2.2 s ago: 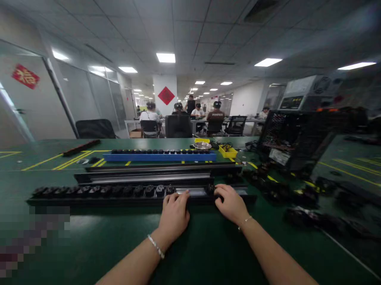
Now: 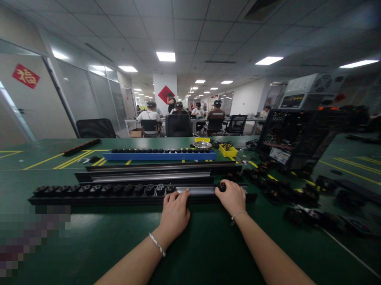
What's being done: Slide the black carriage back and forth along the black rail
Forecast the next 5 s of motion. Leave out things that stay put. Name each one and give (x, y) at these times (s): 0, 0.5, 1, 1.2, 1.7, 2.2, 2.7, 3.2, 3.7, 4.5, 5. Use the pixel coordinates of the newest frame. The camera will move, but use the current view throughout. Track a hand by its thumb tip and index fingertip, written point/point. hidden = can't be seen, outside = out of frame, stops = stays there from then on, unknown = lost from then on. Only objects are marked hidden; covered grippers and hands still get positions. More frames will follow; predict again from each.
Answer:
small black carriage: (222, 187) (224, 186) (226, 186) (227, 186) (231, 187) (233, 187) (235, 187) (237, 187) (240, 186) (247, 185) (249, 186)
right hand: (218, 188)/(220, 186) (220, 188)/(222, 183) (223, 188)/(223, 182) (224, 188)/(226, 183) (227, 187)/(229, 184) (229, 188)/(231, 184) (231, 187)/(234, 183) (232, 187)/(237, 182) (236, 187)/(239, 181) (243, 187)/(244, 181) (244, 187)/(247, 181)

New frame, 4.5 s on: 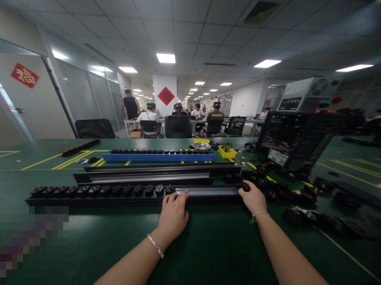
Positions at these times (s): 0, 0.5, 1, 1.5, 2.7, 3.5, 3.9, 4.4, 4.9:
small black carriage: (246, 187) (248, 187) (252, 187) (264, 190) hidden hidden hidden hidden hidden
small black carriage: (170, 190) (170, 190) (170, 190) (170, 190) (171, 189) (176, 190) (179, 190) stops
left hand: (183, 210)/(190, 195) (183, 210)/(190, 194) (183, 210)/(190, 194) (183, 210)/(190, 195) (180, 198)/(177, 185) (186, 205)/(184, 190) (186, 208)/(186, 190) (186, 210)/(186, 191) (186, 207)/(185, 190)
right hand: (242, 188)/(243, 182) (243, 189)/(245, 182) (247, 188)/(249, 183) (256, 190)/(259, 186) (230, 187)/(227, 181) (226, 190)/(222, 185) stops

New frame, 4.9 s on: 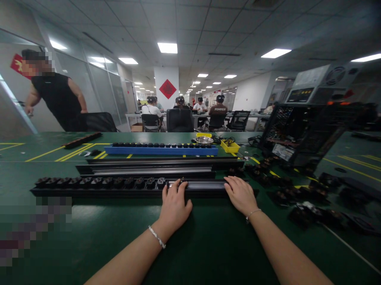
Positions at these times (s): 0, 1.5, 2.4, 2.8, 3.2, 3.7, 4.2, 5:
small black carriage: (183, 182) (193, 183) (197, 183) (198, 183) (199, 182) (199, 183) (201, 182) (206, 183)
left hand: (187, 200)/(187, 183) (190, 204)/(192, 182) (190, 205)/(192, 181) (193, 209)/(193, 184) stops
right hand: (227, 184)/(224, 179) (204, 188)/(203, 177) (194, 184)/(196, 179) (195, 184)/(196, 179) (197, 184)/(198, 179) (196, 183)/(198, 179) (199, 183)/(200, 180) (205, 184)/(205, 182)

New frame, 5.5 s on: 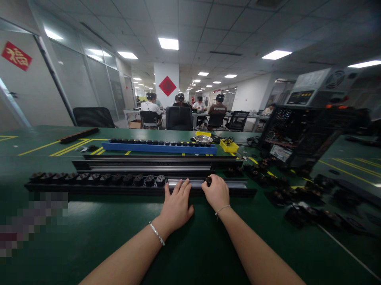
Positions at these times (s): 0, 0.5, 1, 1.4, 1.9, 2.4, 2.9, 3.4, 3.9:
small black carriage: (208, 180) (210, 181) (212, 181) (215, 180) (217, 180) (220, 180) (224, 180) (227, 180) (231, 180)
right hand: (207, 182)/(207, 182) (206, 181)/(209, 180) (209, 181)/(210, 175) (213, 181)/(215, 175) (215, 182)/(217, 174) (219, 182)/(221, 173) (222, 182)/(224, 174) (224, 182)/(227, 174) (229, 183)/(230, 173)

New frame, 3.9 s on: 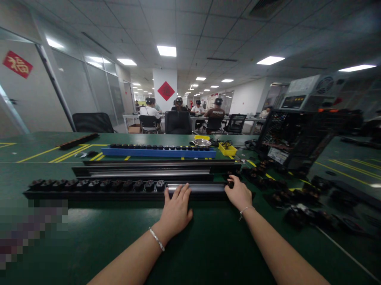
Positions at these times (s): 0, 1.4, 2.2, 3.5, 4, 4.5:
small black carriage: (230, 184) (235, 185) (239, 185) (252, 185) (256, 185) (266, 187)
right hand: (228, 186)/(229, 177) (231, 186)/(235, 180) (234, 186)/(237, 181) (246, 186)/(249, 178) (251, 187)/(253, 179) (260, 189)/(262, 182)

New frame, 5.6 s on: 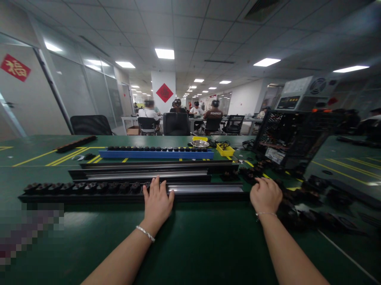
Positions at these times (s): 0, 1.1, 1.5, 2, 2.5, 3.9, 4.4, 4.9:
small black carriage: (159, 186) (166, 187) (167, 186) (167, 186) (169, 187) (174, 187) (176, 187) (178, 186)
left hand: (171, 191)/(165, 181) (174, 193)/(172, 184) (175, 195)/(173, 184) (177, 198)/(173, 186) (177, 199)/(176, 186) (175, 200)/(171, 183) (175, 200)/(173, 184) (176, 201)/(175, 186)
right hand: (256, 185)/(253, 179) (231, 185)/(228, 181) stops

